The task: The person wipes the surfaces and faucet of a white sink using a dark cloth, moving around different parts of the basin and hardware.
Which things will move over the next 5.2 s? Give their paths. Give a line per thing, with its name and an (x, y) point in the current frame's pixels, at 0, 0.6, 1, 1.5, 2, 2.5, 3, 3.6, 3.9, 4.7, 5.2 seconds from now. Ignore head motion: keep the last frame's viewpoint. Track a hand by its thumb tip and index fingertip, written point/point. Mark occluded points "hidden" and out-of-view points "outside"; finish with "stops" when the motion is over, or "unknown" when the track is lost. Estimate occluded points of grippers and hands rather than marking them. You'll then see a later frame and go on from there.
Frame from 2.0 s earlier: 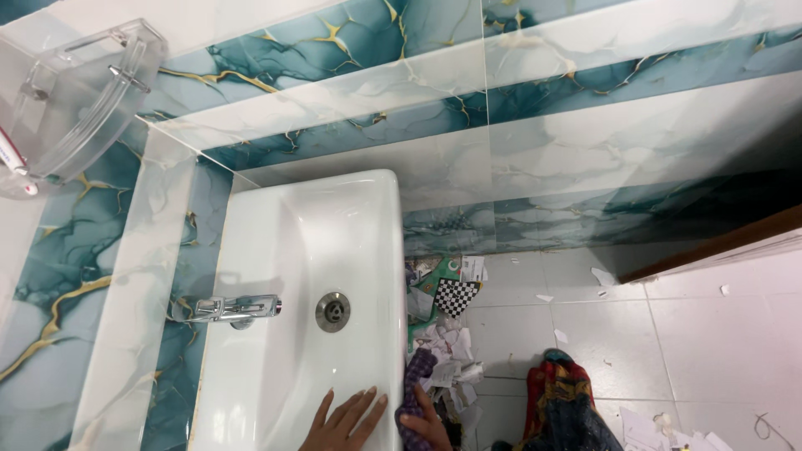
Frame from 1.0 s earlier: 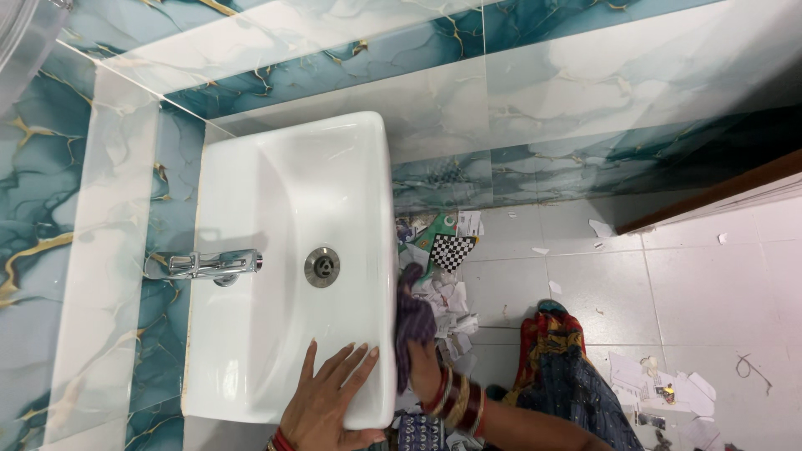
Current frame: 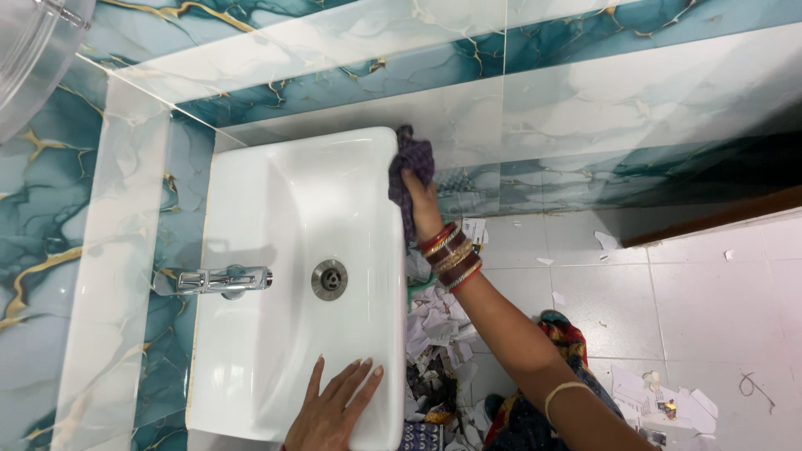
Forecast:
dark purple checked cloth: (412, 170) (418, 400) (392, 219) (426, 244) (410, 400) (387, 168) (416, 310) (397, 299) (392, 155) (417, 407) (483, 397)
left hand: (381, 432)/(372, 369) (390, 440)/(379, 370) (365, 410)/(377, 373) outside/(375, 369) (382, 423)/(381, 374) (379, 426)/(377, 380) (372, 421)/(371, 374) (382, 416)/(373, 370) (378, 414)/(372, 368) (376, 419)/(369, 366) (370, 408)/(357, 364)
right hand: (405, 169)/(394, 163) (406, 400)/(403, 360) (391, 236)/(388, 192) (423, 251)/(404, 246) (408, 430)/(400, 383) (386, 165)/(392, 129) (416, 330)/(408, 313) (399, 315)/(387, 260) (391, 159)/(383, 117) (424, 406)/(407, 395) (507, 386)/(477, 371)

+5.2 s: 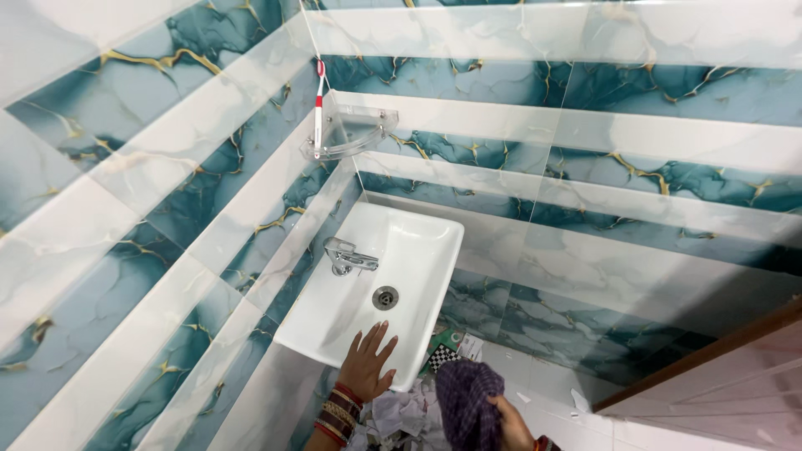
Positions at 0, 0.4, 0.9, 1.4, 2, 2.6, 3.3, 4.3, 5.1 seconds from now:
dark purple checked cloth: (469, 402) (498, 355) (426, 449) outside (378, 406) (309, 370) (376, 369) (392, 386) (309, 341)
left hand: (392, 368)/(393, 335) (389, 361)/(363, 340) (439, 429)/(403, 409) outside (383, 388)/(372, 389) (327, 376)/(311, 377) (364, 379)/(336, 387) (388, 387)/(352, 410) (281, 342)/(273, 359)
right hand: (488, 394)/(468, 384) (524, 341)/(495, 330) (432, 406)/(410, 386) (400, 330)/(388, 317) (406, 323)/(400, 318) (414, 328)/(409, 325) (417, 332)/(414, 331) stops

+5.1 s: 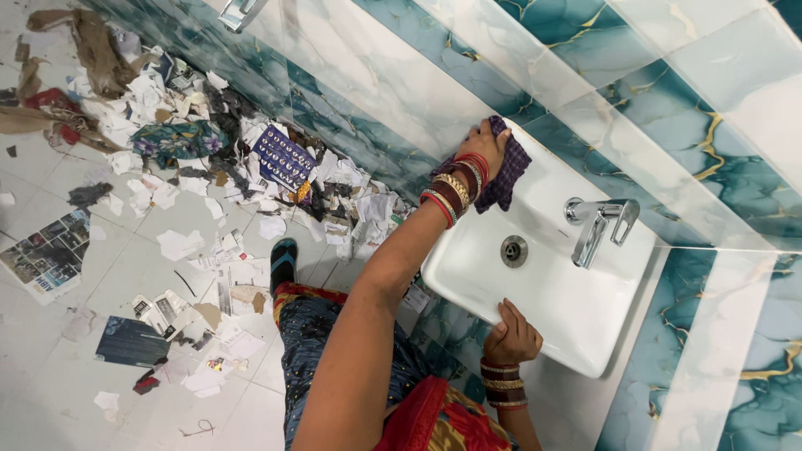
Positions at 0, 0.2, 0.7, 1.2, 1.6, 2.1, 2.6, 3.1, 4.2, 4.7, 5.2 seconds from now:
dark purple checked cloth: (499, 164) (496, 176) (443, 260) (428, 323) (532, 354) (623, 338) (539, 283) (468, 236) (473, 271) (571, 331) (465, 261)
left hand: (508, 131)/(483, 118) (505, 156)/(474, 129) (447, 249)/(427, 209) (430, 312)/(431, 280) (551, 341)/(559, 327) (490, 256)/(486, 214) (452, 231)/(456, 187) (451, 228)/(456, 185) (460, 218)/(461, 185) stops
right hand: (506, 317)/(500, 304) (505, 315)/(500, 301) (504, 314)/(499, 303) (510, 312)/(504, 302) (575, 358)/(554, 308) (657, 340)/(663, 331) (539, 291)/(552, 264) (443, 255)/(460, 221) (439, 291)/(448, 279) (555, 329)/(551, 336) (458, 288)/(456, 272)

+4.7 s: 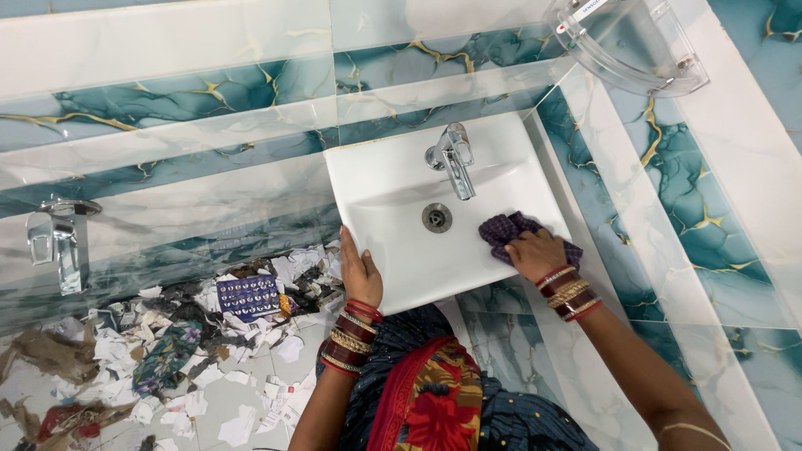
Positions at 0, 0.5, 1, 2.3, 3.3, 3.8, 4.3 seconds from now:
dark purple checked cloth: (520, 239) (403, 265) (525, 175) (364, 188) (382, 172) (358, 176) (392, 171)
right hand: (507, 250)/(513, 254) (413, 290)/(406, 277) (531, 173)/(530, 165) (362, 218)/(342, 214) (390, 197)/(374, 170) (354, 196)/(343, 169) (385, 203)/(381, 175)

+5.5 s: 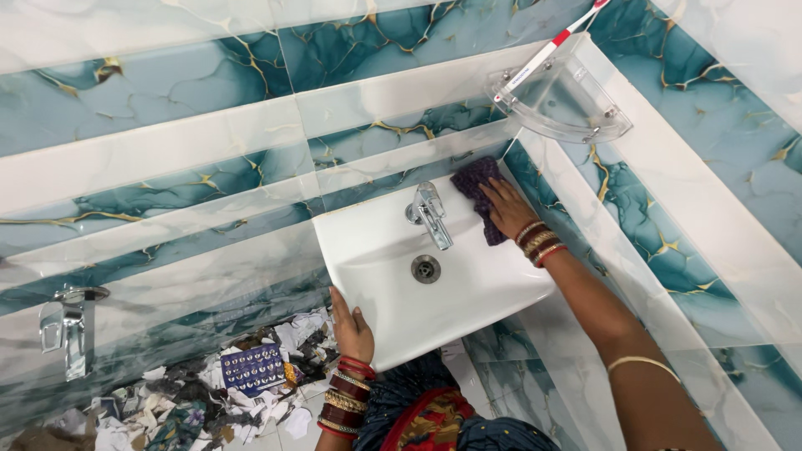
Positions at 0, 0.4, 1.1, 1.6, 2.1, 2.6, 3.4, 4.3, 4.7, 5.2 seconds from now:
dark purple checked cloth: (484, 194) (479, 219) (401, 295) (460, 282) (434, 320) (449, 300) (495, 324) (416, 330) (381, 358) (506, 319)
left hand: (356, 309)/(328, 287) (355, 307)/(329, 285) (361, 301)/(328, 284) (362, 303)/(330, 283) (365, 305)/(331, 285) (361, 307)/(330, 287) (356, 305)/(330, 284) (316, 368)/(303, 355) (306, 382)/(293, 371) (349, 336)/(324, 320)
right hand: (493, 212)/(483, 185) (456, 237)/(481, 208) (426, 312)/(404, 302) (472, 294)/(463, 287) (454, 349)/(441, 325) (458, 315)/(464, 317) (510, 328)/(503, 326) (421, 352)/(397, 340) (384, 392)/(373, 382) (501, 337)/(501, 330)

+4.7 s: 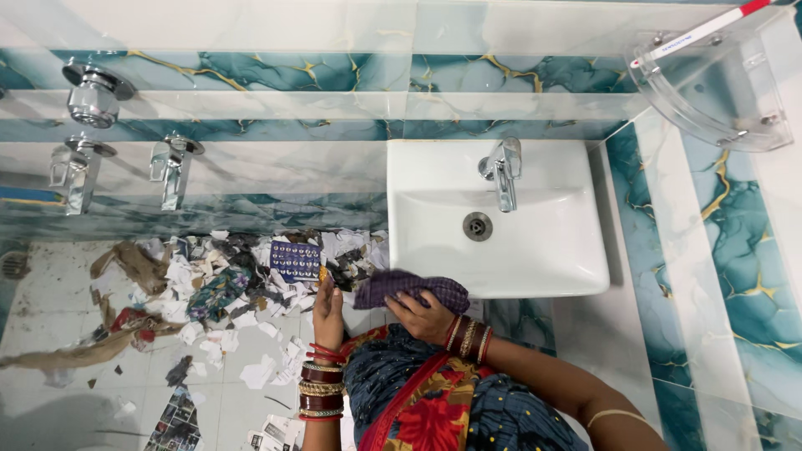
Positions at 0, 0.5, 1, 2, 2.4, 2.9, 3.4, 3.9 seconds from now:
dark purple checked cloth: (410, 292) (544, 298) (505, 297) (612, 304) (625, 308) (593, 204) (562, 158) (575, 165)
left hand: (338, 291)/(328, 278) (386, 263)/(367, 242) (394, 270)/(378, 251) (394, 273)/(370, 251) (417, 266)/(392, 237) stops
right hand: (404, 322)/(396, 311) (532, 313)/(535, 307) (505, 314)/(499, 305) (617, 328)/(611, 315) (657, 317)/(643, 294) (614, 218)/(612, 180) (557, 176)/(550, 143) (541, 267)/(540, 248)

